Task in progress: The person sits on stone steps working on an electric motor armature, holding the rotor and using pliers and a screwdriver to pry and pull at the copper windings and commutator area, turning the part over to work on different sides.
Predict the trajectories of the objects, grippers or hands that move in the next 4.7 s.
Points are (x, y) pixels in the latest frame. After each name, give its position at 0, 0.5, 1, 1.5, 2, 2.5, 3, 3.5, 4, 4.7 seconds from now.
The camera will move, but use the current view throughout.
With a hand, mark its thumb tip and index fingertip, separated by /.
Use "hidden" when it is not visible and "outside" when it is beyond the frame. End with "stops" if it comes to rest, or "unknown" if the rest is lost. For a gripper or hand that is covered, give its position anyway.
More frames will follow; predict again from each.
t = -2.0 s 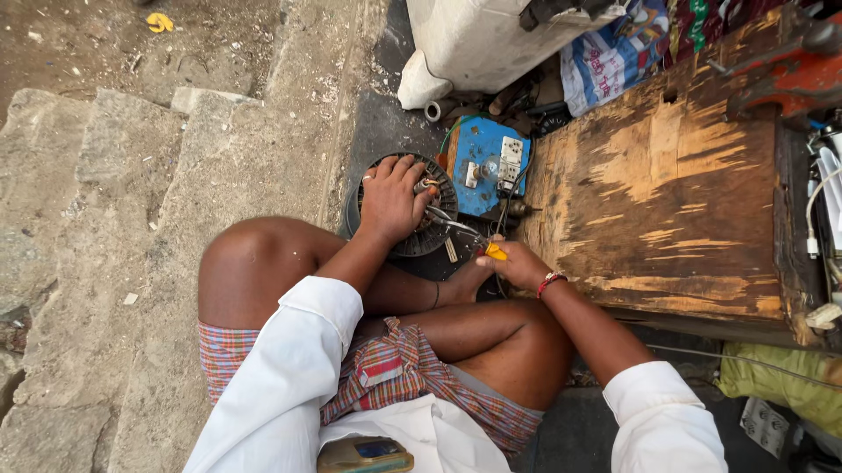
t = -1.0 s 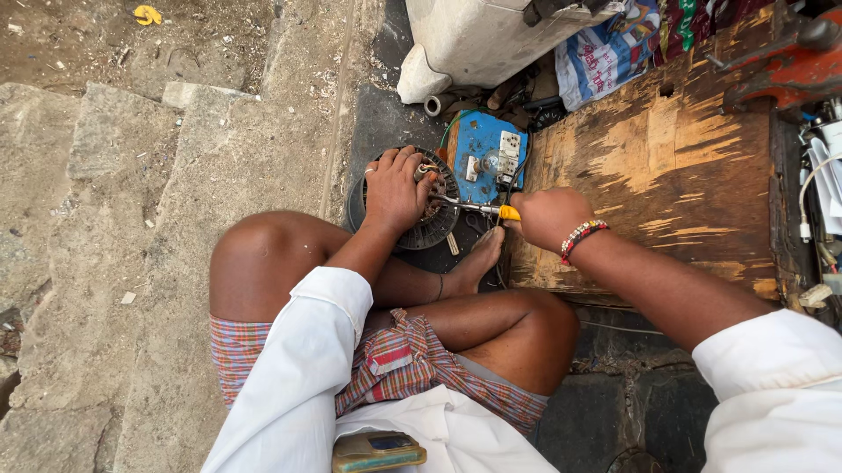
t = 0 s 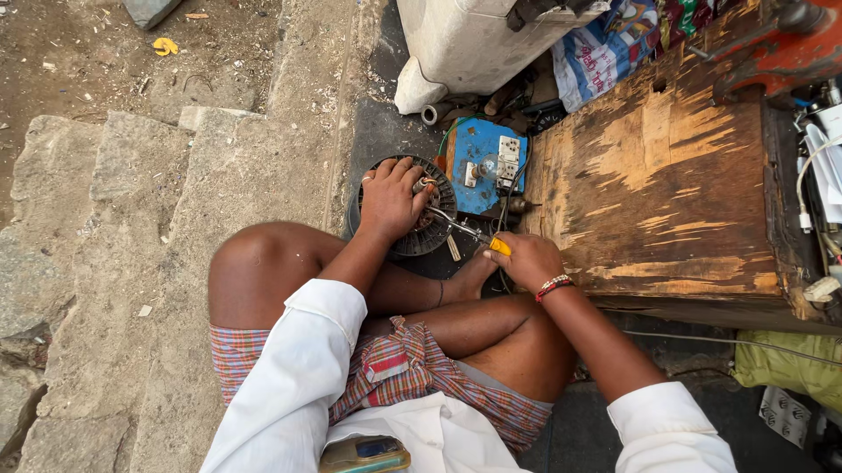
right hand: (485, 254)/(496, 241) (484, 257)/(491, 236) (475, 266)/(483, 253) (470, 268)/(478, 264) (475, 272)/(485, 255) (470, 269)/(473, 266) (474, 261)/(485, 258) (477, 275)/(469, 258) (487, 280)/(477, 257) (483, 275)/(483, 273)

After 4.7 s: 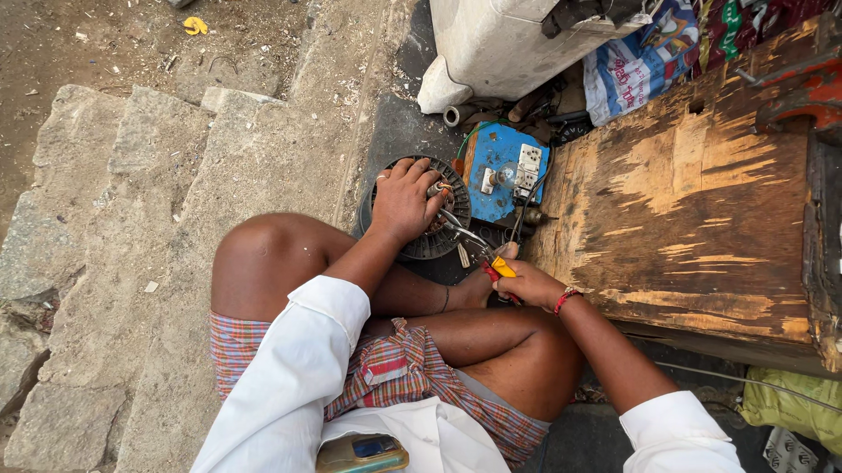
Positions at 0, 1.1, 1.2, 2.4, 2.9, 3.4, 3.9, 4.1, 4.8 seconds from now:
cutting pliers with yellow and red handles: (484, 251) (493, 226) (493, 223) (485, 248) (486, 249) (478, 256) (475, 259) (476, 261) (487, 230)
right hand: (493, 285)/(492, 283) (533, 237)/(536, 229) (537, 229)/(537, 220) (494, 264)/(512, 255) (496, 276)/(503, 258) (478, 279)/(486, 279) (470, 282)/(472, 282) (474, 281)/(475, 273) (518, 241)/(523, 235)

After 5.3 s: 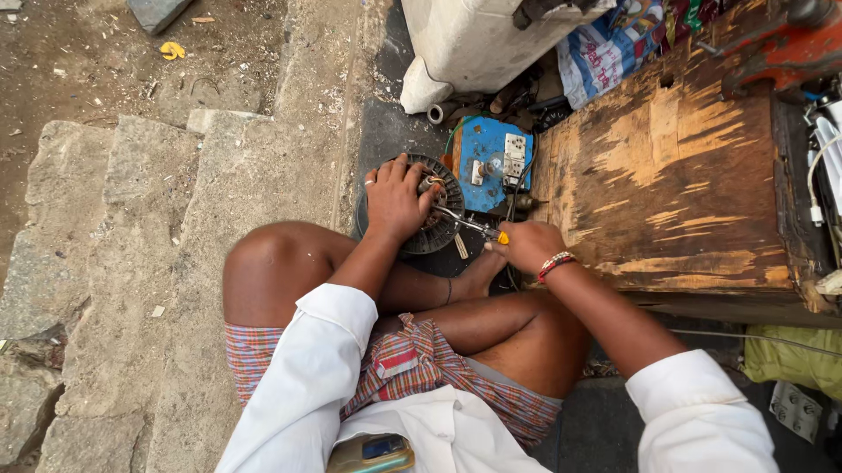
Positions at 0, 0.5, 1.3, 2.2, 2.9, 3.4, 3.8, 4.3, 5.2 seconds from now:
cutting pliers with yellow and red handles: (483, 229) (475, 242) (474, 248) (473, 249) (472, 256) (474, 253) stops
right hand: (487, 246)/(506, 237) (482, 260)/(492, 245) (480, 268)/(496, 261) (477, 270)/(496, 267) (480, 281)/(473, 276) (484, 278)/(488, 273) (488, 277)/(485, 265) (489, 272)/(496, 268) (482, 269)/(494, 267)

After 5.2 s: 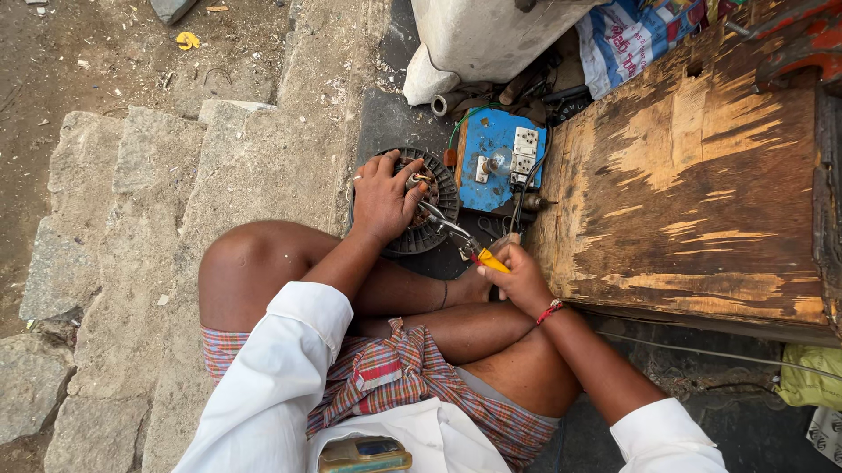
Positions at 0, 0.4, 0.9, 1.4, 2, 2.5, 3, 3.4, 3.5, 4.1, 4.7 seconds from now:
cutting pliers with yellow and red handles: (471, 246) (468, 248) (474, 232) (478, 231) (480, 221) (481, 239) (479, 238) (470, 247) (469, 247) (467, 245) (461, 244)
left hand: (422, 186)/(418, 159) (424, 186)/(419, 160) (425, 183)/(416, 155) (422, 233)/(405, 153) stops
right hand: (481, 269)/(494, 267) (470, 274)/(479, 263) (508, 251)/(519, 243) (498, 256)/(515, 243) (510, 249)/(521, 233) (485, 260)/(499, 248) (480, 262)/(496, 255) (468, 270)/(482, 267) (466, 271)/(481, 270) (460, 265)/(469, 274) (459, 265)/(477, 257)

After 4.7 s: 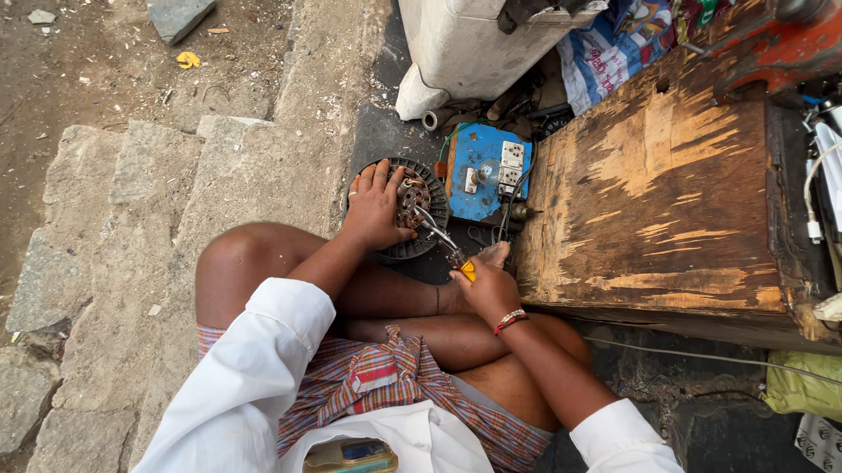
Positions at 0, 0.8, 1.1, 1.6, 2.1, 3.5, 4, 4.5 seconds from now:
round black motor armature with copper windings: (397, 209) (396, 207) (402, 210) (404, 212) (396, 177) stops
cutting pliers with yellow and red handles: (453, 252) (452, 249) (467, 254) (466, 261) (451, 227) (460, 229) (462, 235) (468, 225)
left hand: (412, 238)/(399, 165) (414, 235)/(396, 164) (421, 242)/(408, 170) (425, 250)/(409, 181) (424, 209)/(405, 136) (424, 160)/(415, 141) stops
right hand: (451, 272)/(468, 264) (451, 270)/(467, 265) (463, 275)/(477, 267) (464, 280)/(479, 268) (446, 246)/(463, 242) (461, 249)/(478, 249) (465, 257)/(464, 249) (473, 252)/(467, 229)

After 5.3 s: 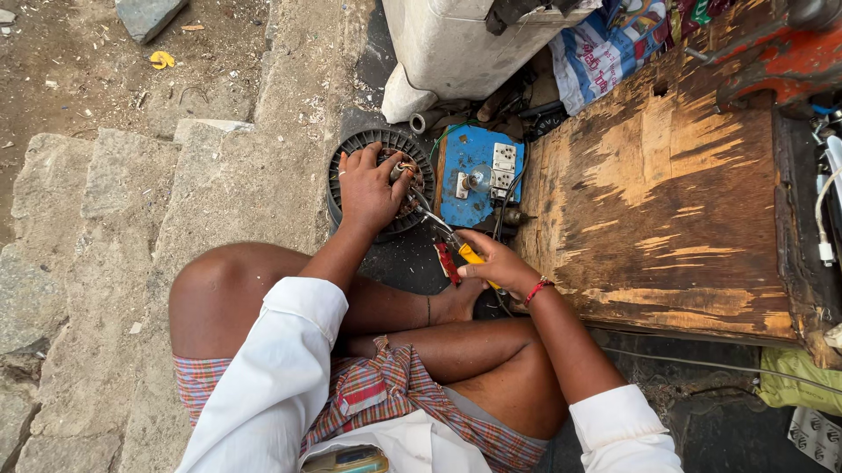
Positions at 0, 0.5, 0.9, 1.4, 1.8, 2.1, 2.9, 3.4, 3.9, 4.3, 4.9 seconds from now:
cutting pliers with yellow and red handles: (453, 239) (453, 240) (454, 239) (454, 242) (446, 245) (445, 240) (456, 222) (442, 234) (451, 228) (446, 220) (452, 225)
right hand: (460, 272)/(459, 236) (468, 273)/(456, 266) (466, 272)/(453, 271) (456, 265)/(470, 262) (443, 258)/(460, 260) (439, 247)/(458, 245) (488, 243)/(487, 223) (440, 255)/(454, 249) (453, 250)/(464, 236) (443, 245)/(449, 245) (446, 247)/(460, 244)

